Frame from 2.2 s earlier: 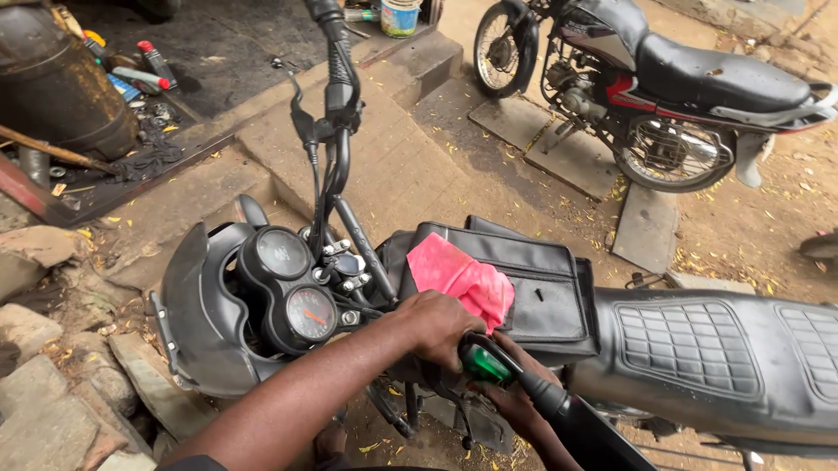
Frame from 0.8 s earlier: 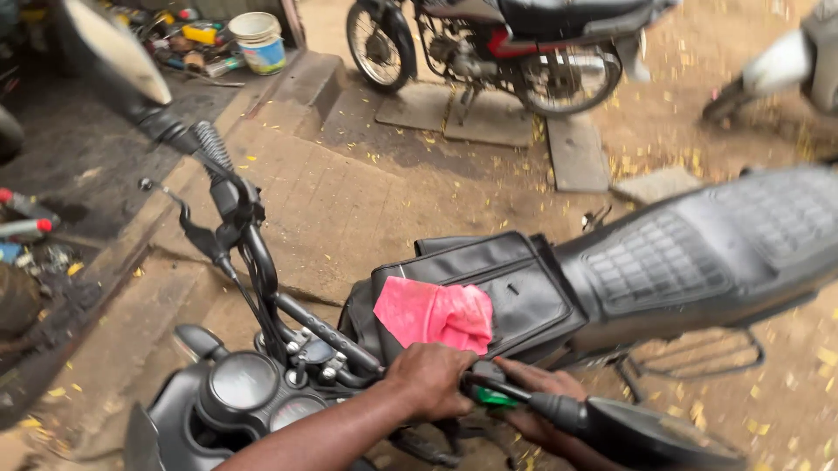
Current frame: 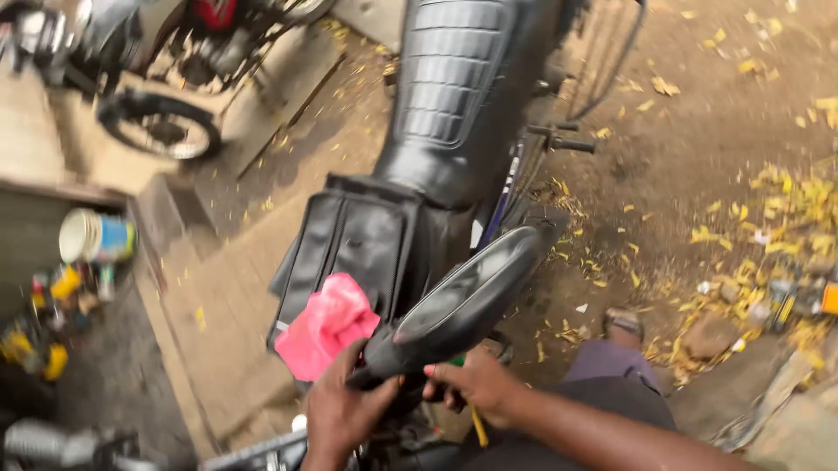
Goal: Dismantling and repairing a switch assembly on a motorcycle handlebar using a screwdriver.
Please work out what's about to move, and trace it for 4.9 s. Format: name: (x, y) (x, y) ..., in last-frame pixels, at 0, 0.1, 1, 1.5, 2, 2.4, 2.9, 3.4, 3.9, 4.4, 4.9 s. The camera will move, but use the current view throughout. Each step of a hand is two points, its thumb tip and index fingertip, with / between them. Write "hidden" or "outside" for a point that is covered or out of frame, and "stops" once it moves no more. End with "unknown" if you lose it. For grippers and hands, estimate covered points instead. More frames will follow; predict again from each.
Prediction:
green-handled screwdriver with yellow shaft: (471, 408) (467, 412) (473, 439) (491, 417) (486, 402) (484, 396) (484, 382) (483, 367) (496, 356) stops
left hand: (399, 378)/(368, 336) (402, 379)/(372, 341) (419, 378)/(397, 337) (434, 354)/(414, 316) (435, 352)/(418, 318) (431, 353)/(413, 310) (426, 348)/(411, 299) (432, 350)/(417, 312) (440, 343)/(424, 317) (437, 348)/(418, 309) (436, 348)/(417, 320)
right hand: (425, 372)/(421, 372) (427, 376)/(425, 373) (414, 361)/(420, 381) (428, 346)/(432, 349) (435, 330)/(447, 349) (432, 329)/(444, 348) (440, 320)/(445, 336) (452, 313)/(449, 327) (467, 307)/(463, 318) stops

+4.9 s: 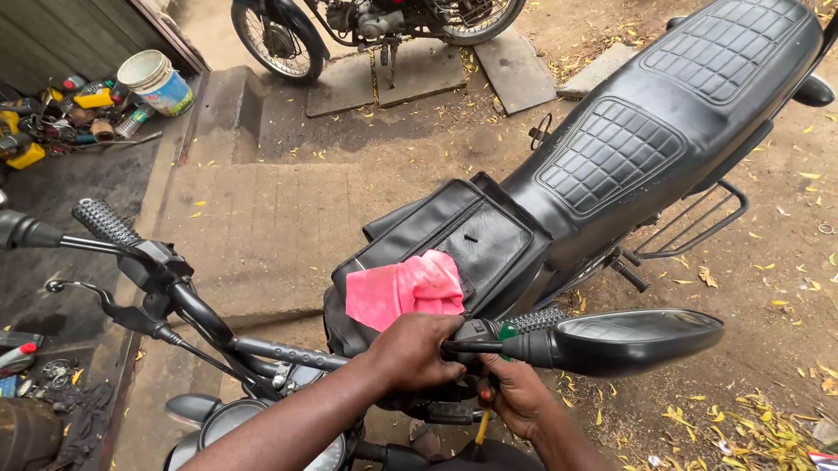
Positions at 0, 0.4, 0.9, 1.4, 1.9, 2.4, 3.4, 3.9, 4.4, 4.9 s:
green-handled screwdriver with yellow shaft: (490, 406) (493, 411) (482, 412) (499, 354) (477, 373) (490, 368) (485, 389) (490, 388) (487, 377) (476, 365)
left hand: (459, 372)/(451, 340) (457, 379)/(456, 334) (450, 376)/(444, 347) (441, 379)/(446, 330) (444, 381)/(447, 346) (444, 380)/(444, 336) (469, 339)/(451, 326) (471, 342)/(460, 325) (474, 345)/(456, 328) (476, 338)/(458, 325)
right hand: (485, 351)/(473, 357) (476, 347)/(466, 364) (482, 353)/(467, 362) (484, 356)/(473, 364) (464, 376)/(454, 323) (483, 379)/(466, 315) (465, 389)/(473, 356) (476, 386)/(485, 352) (474, 382)/(487, 357) (450, 375)/(489, 350)

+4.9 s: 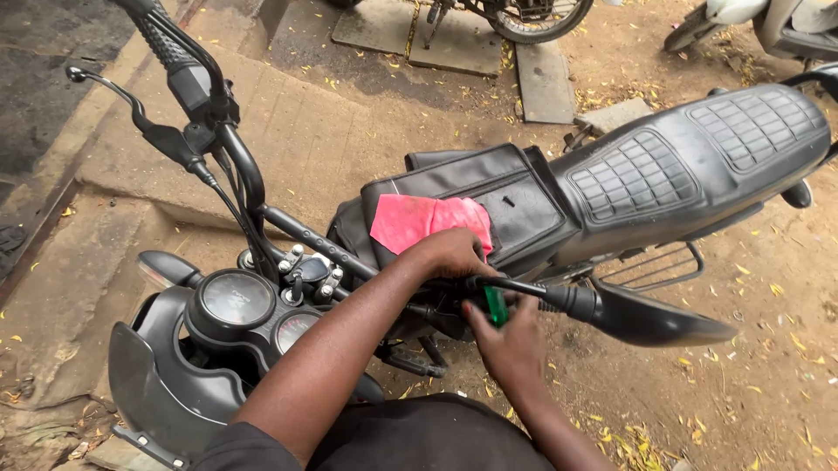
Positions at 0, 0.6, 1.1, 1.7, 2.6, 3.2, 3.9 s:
green-handled screwdriver with yellow shaft: (496, 306) (495, 339) (519, 368) (548, 429) hidden (609, 177) (554, 189)
black switch housing half: hidden (490, 305) (496, 334) (507, 377) (509, 232) (493, 235) (496, 237)
left hand: (496, 284)/(474, 272) (497, 282)/(474, 270) (494, 279)/(469, 270) (479, 241)/(465, 238) (502, 234)/(504, 210) (485, 225)/(485, 217) (493, 225)/(493, 217)
right hand: (470, 310)/(510, 297) (478, 341)/(485, 327) (518, 372)/(514, 359) (533, 422)/(536, 404) unknown

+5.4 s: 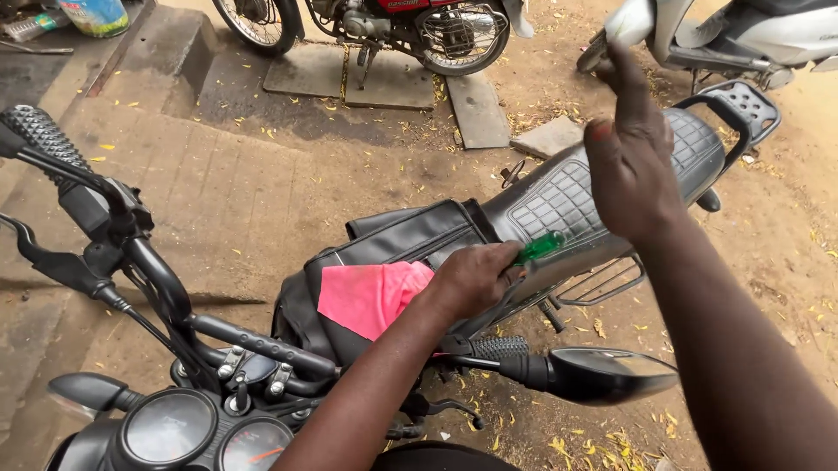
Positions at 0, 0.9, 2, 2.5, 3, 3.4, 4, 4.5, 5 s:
green-handled screwdriver with yellow shaft: (530, 253) (523, 258) (578, 279) (559, 274) (564, 352) (523, 387) (525, 442) (516, 422) (518, 435)
black switch housing half: hidden hidden (473, 248) (411, 262) (455, 359) (413, 420) (454, 434) (475, 423) (491, 416)
left hand: (524, 269)/(518, 257) (521, 270)/(515, 258) (479, 262)/(471, 218) (432, 282)/(409, 245) (485, 376)/(423, 326) (369, 416)/(424, 378) (435, 412)/(466, 409) (454, 401)/(477, 406) (427, 365)/(419, 329)
right hand: (563, 142)/(584, 83) (508, 198)/(540, 138) (609, 298)/(605, 267) (619, 320)/(602, 291) (564, 405)/(561, 388) (539, 419)/(528, 406) (524, 453)/(516, 441) (490, 462)/(495, 398) (489, 443)/(488, 391)

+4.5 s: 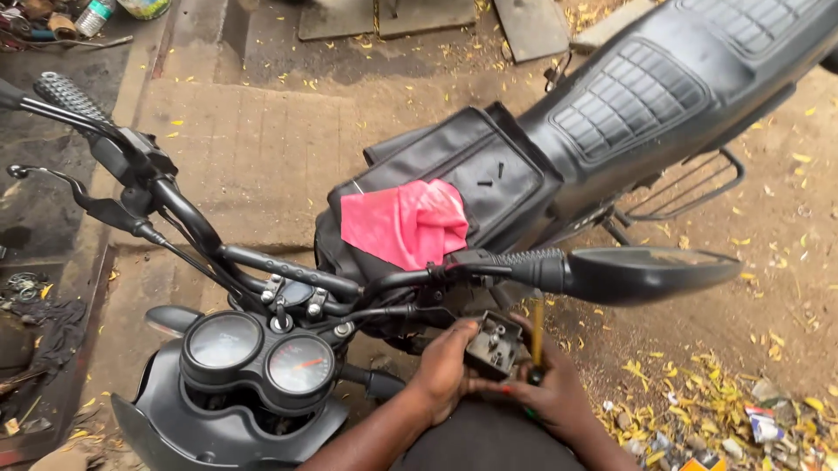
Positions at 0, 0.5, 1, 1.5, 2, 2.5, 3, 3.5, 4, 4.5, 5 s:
green-handled screwdriver with yellow shaft: (537, 343) (535, 354) (505, 325) (515, 338) (510, 360) (491, 341) (488, 334) (518, 358) (526, 373) (533, 359) (511, 343)
black switch housing half: (494, 344) (506, 337) (481, 305) (486, 331) (489, 352) (490, 326) (499, 310) (528, 326) (527, 347) (510, 315) (494, 306)
left hand: (469, 324)/(495, 329) (424, 289)/(414, 254) (427, 286)/(440, 237) (432, 283)/(434, 262) (438, 274)/(449, 243) (432, 274)/(433, 248) (448, 284)/(463, 250) (459, 281)/(477, 242) (451, 281)/(472, 246) stops
right hand: (508, 380)/(516, 320) (502, 362)/(506, 313) (470, 323)/(489, 291) (483, 346)/(490, 318) (506, 371)/(490, 321) (485, 334)/(477, 304) (507, 311)/(483, 296) (549, 331)/(515, 299) (566, 344)/(521, 321) (499, 343)/(525, 310) (467, 324)/(510, 306)

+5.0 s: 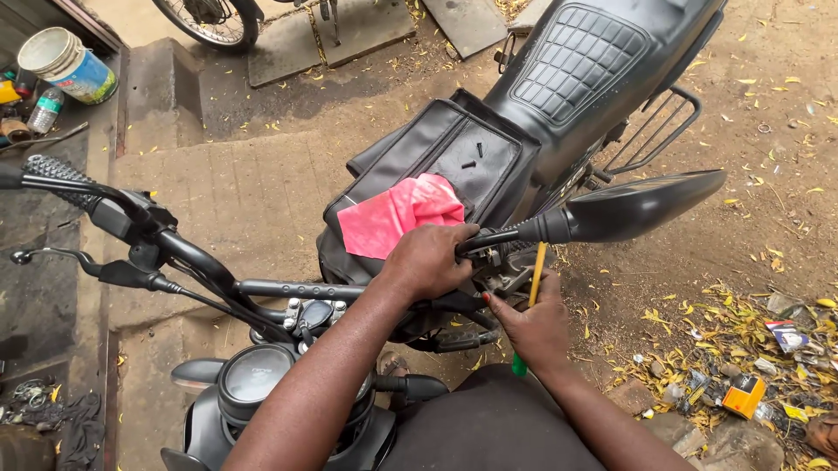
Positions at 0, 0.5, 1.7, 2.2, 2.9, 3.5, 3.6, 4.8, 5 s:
green-handled screwdriver with yellow shaft: (532, 305) (508, 294) (513, 285) (518, 266) (513, 245) (503, 256) (506, 255) (475, 246) (476, 245)
black switch housing half: (508, 275) (491, 278) (491, 264) (484, 255) (481, 257) (477, 261) (477, 260) (471, 258) (471, 256)
left hand: (464, 264)/(473, 228) (461, 264)/(472, 228) (465, 273)/(470, 232) (462, 282)/(457, 231) (459, 284)/(456, 235) (465, 285)/(446, 241) stops
right hand: (486, 297)/(522, 272) (467, 296)/(496, 278) (474, 279)/(505, 264) (481, 275)/(507, 255) (479, 279)/(493, 224) (480, 280)/(485, 222) (481, 281)/(483, 224) (473, 277)/(454, 225) (474, 275)/(457, 222)

